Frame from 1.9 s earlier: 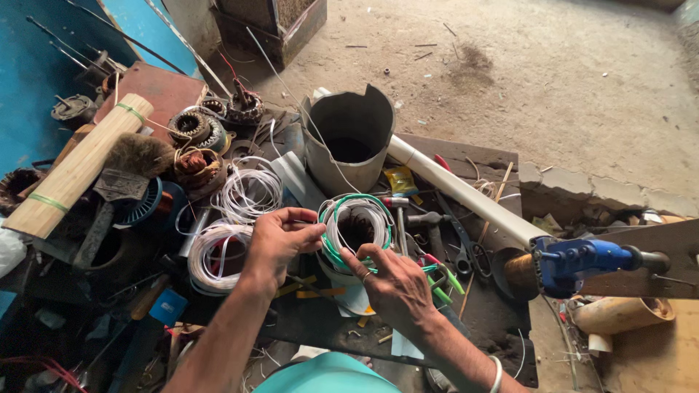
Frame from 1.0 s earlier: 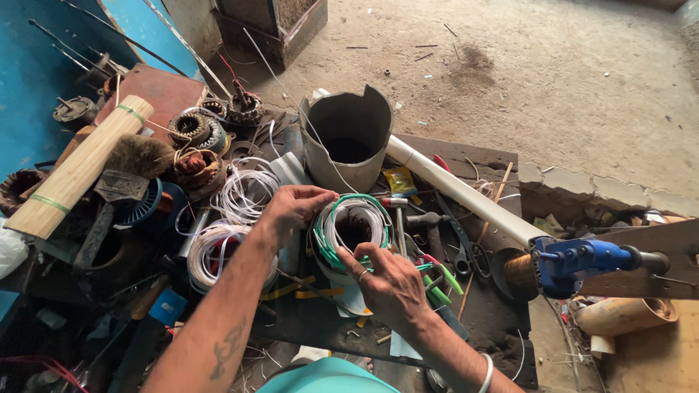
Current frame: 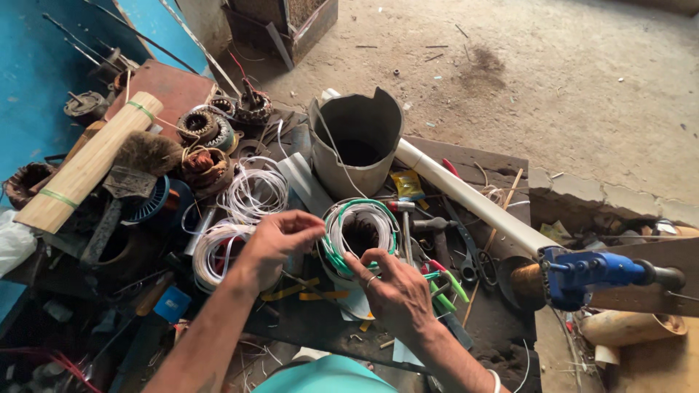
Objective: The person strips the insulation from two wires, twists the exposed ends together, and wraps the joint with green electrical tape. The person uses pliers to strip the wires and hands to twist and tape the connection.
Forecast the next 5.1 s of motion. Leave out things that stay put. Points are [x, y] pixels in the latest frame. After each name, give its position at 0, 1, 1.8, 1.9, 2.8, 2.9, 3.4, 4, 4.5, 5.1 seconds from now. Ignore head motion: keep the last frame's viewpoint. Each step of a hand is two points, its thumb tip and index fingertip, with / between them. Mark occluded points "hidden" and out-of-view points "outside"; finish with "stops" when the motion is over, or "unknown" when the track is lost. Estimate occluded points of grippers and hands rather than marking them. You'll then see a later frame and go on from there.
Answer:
green-taped cable wires: [333, 251] [370, 267] [368, 267] [370, 267] [387, 263] [387, 263] [385, 265] [385, 268] [383, 268] [378, 272]
left hand: [322, 232]/[324, 227] [336, 274]/[353, 256] [337, 271]/[352, 256] [348, 276]/[356, 252] [373, 274]/[374, 245] [372, 272]/[374, 244] [369, 274]/[373, 245] [370, 273]/[374, 246] [369, 274]/[373, 244] [364, 267]/[361, 263]
right hand: [367, 279]/[344, 254] [364, 285]/[347, 261] [398, 253]/[402, 245] [396, 256]/[402, 252] [426, 229]/[417, 234] [428, 230]/[421, 239] [438, 239]/[439, 256] [433, 252]/[417, 243] [424, 269]/[403, 244] [419, 272]/[404, 261]

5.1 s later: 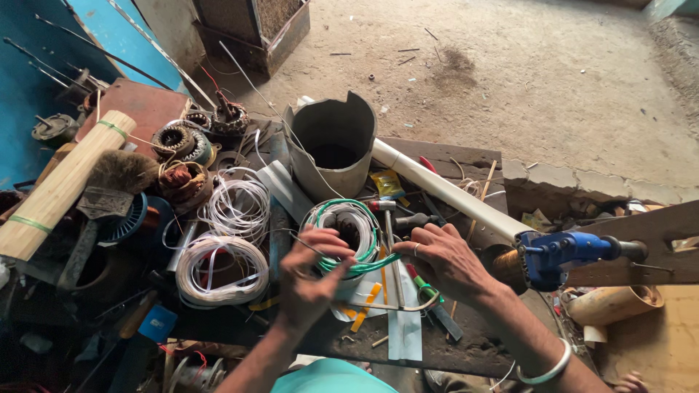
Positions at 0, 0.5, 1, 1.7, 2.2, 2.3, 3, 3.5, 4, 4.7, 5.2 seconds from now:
long white lead wire: [281, 117] [281, 117] [281, 117] [303, 153] [264, 253] [259, 256] [297, 259] [318, 262] [321, 261] [307, 217] [306, 228]
green-taped cable wires: [367, 265] [360, 267] [355, 271] stops
left hand: [352, 260]/[349, 256] [325, 251]/[327, 250] [307, 234]/[320, 247] [328, 185]/[338, 178] [290, 234]/[319, 219] [288, 235]/[315, 220] [300, 262]/[310, 248] [311, 261]/[314, 251] [311, 262]/[307, 257] [297, 221]/[291, 218] [291, 231]/[285, 225]
right hand: [407, 262]/[392, 252] [396, 260]/[375, 255] [383, 279]/[377, 263] [381, 277]/[377, 266] [382, 277]/[377, 263] [382, 275]/[379, 262] [383, 274]/[379, 263] [382, 275]/[379, 263] [382, 274]/[379, 261] [413, 278]/[415, 245] [481, 286]/[485, 270]

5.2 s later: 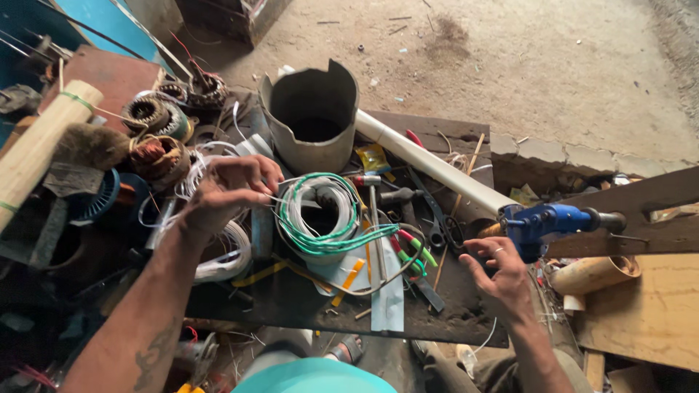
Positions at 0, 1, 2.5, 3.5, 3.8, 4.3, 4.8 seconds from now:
black-handled metal scissors: [439, 221] [439, 221] [337, 213] [372, 209] [382, 207] [455, 225] [396, 190]
long white lead wire: [275, 199] [300, 210] [324, 200] [354, 176] [357, 193] [361, 192] [356, 205]
left hand: [264, 204]/[258, 197] [287, 212]/[275, 207] [313, 209]/[315, 204] [341, 179]/[341, 178] [347, 195]/[347, 192] [342, 193]/[345, 191] [335, 199]/[336, 197]
right hand: [465, 258]/[469, 242] [439, 231]/[452, 211] [325, 216]/[331, 194] [459, 218]/[474, 197] [382, 211]/[385, 186] [432, 227]/[442, 214] [381, 215]/[395, 187]

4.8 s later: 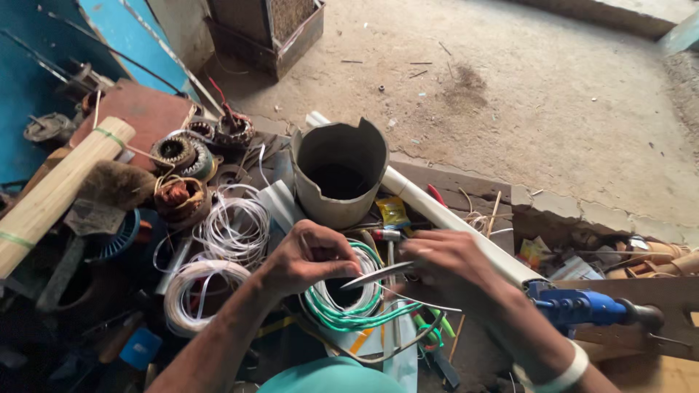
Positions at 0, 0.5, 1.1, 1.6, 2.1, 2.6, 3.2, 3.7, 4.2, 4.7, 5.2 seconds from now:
black-handled metal scissors: [413, 269] [586, 272] [368, 271] [553, 336] [414, 327] [507, 352] [465, 311] [420, 359] stops
long white lead wire: [371, 281] [334, 259] [352, 270] [353, 269] [386, 286] [404, 292] [378, 288] [376, 293] [329, 290] [318, 298] [317, 307]
left hand: [350, 272]/[351, 268] [319, 254]/[318, 258] [340, 267]/[341, 266] [350, 259]/[351, 258] [369, 282]/[370, 278] [378, 290]/[389, 285] [364, 285]/[365, 281] [364, 293]/[365, 284] [326, 306]/[341, 295] [310, 316]/[326, 300] [318, 313]/[319, 311]
right hand: [396, 294]/[413, 266] [526, 270]/[552, 254] [356, 277]/[362, 259] [570, 287]/[554, 298] [393, 272]/[385, 298] [484, 295]/[476, 320] [445, 308]/[452, 305] [431, 343]/[419, 330] [363, 332]/[357, 327] [351, 340]/[345, 334] [354, 344]/[348, 343]

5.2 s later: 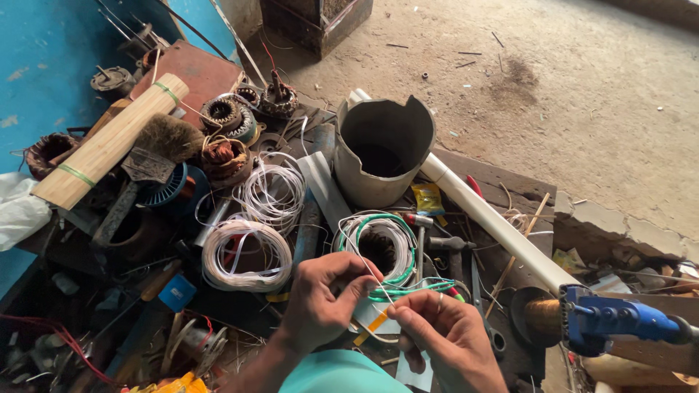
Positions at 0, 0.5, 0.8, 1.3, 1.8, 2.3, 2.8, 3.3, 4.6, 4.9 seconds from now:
black-handled metal scissors: [483, 317] [483, 317] [483, 317] [483, 317] [483, 317] [483, 317] [587, 266] [553, 291] [563, 311] [622, 313]
long white lead wire: [371, 273] [379, 276] [362, 284] [304, 211] [330, 207] stops
green-taped cable wires: [393, 291] [393, 291] [393, 291] [393, 291] [393, 291] [393, 291] [421, 287] [432, 302] [387, 301] [404, 307]
left hand: [371, 280]/[372, 279] [269, 210]/[265, 220] [315, 254]/[321, 257] [256, 214]/[246, 223] [368, 252]/[352, 238] [395, 260]/[391, 251] [429, 278]/[437, 281] [464, 317]/[467, 316] [460, 334]/[459, 339] [500, 350]/[507, 358]
right hand: [402, 315]/[395, 314] [403, 343]/[401, 341] [384, 338]/[377, 333] [384, 309]/[381, 302] [467, 273]/[466, 269] [491, 291]/[496, 287] [508, 279]/[510, 278] [480, 322]/[482, 294] [493, 332]/[492, 323] [542, 368]/[529, 343]

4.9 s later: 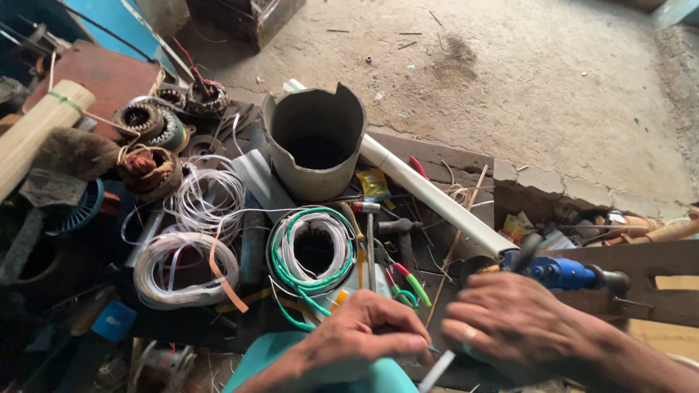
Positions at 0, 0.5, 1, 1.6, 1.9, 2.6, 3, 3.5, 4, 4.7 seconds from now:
black-handled metal scissors: [481, 317] [458, 339] [624, 313] [443, 323] [616, 279] [434, 338] [558, 294] [481, 322] [487, 283] [412, 286]
green-taped cable wires: [319, 311] [298, 302] [321, 318] [279, 309] [296, 339] [284, 315] [275, 319] [284, 317] [305, 321] [318, 324]
left hand: [413, 345]/[423, 350] [387, 324]/[393, 317] [345, 292]/[354, 287] [369, 335]/[374, 339] [334, 292]/[342, 301] [370, 341]/[387, 323] [353, 325]/[357, 321] [395, 355]/[403, 354] [353, 300]/[363, 301] [300, 289]/[305, 283]
right hand: [465, 352]/[453, 328] [431, 338]/[419, 329] [483, 338]/[496, 365] [414, 326]/[415, 310] [483, 334]/[476, 316] [445, 331]/[448, 357] [503, 303]/[518, 279] [461, 362]/[442, 327] [484, 266]/[479, 264] [310, 311]/[305, 289]

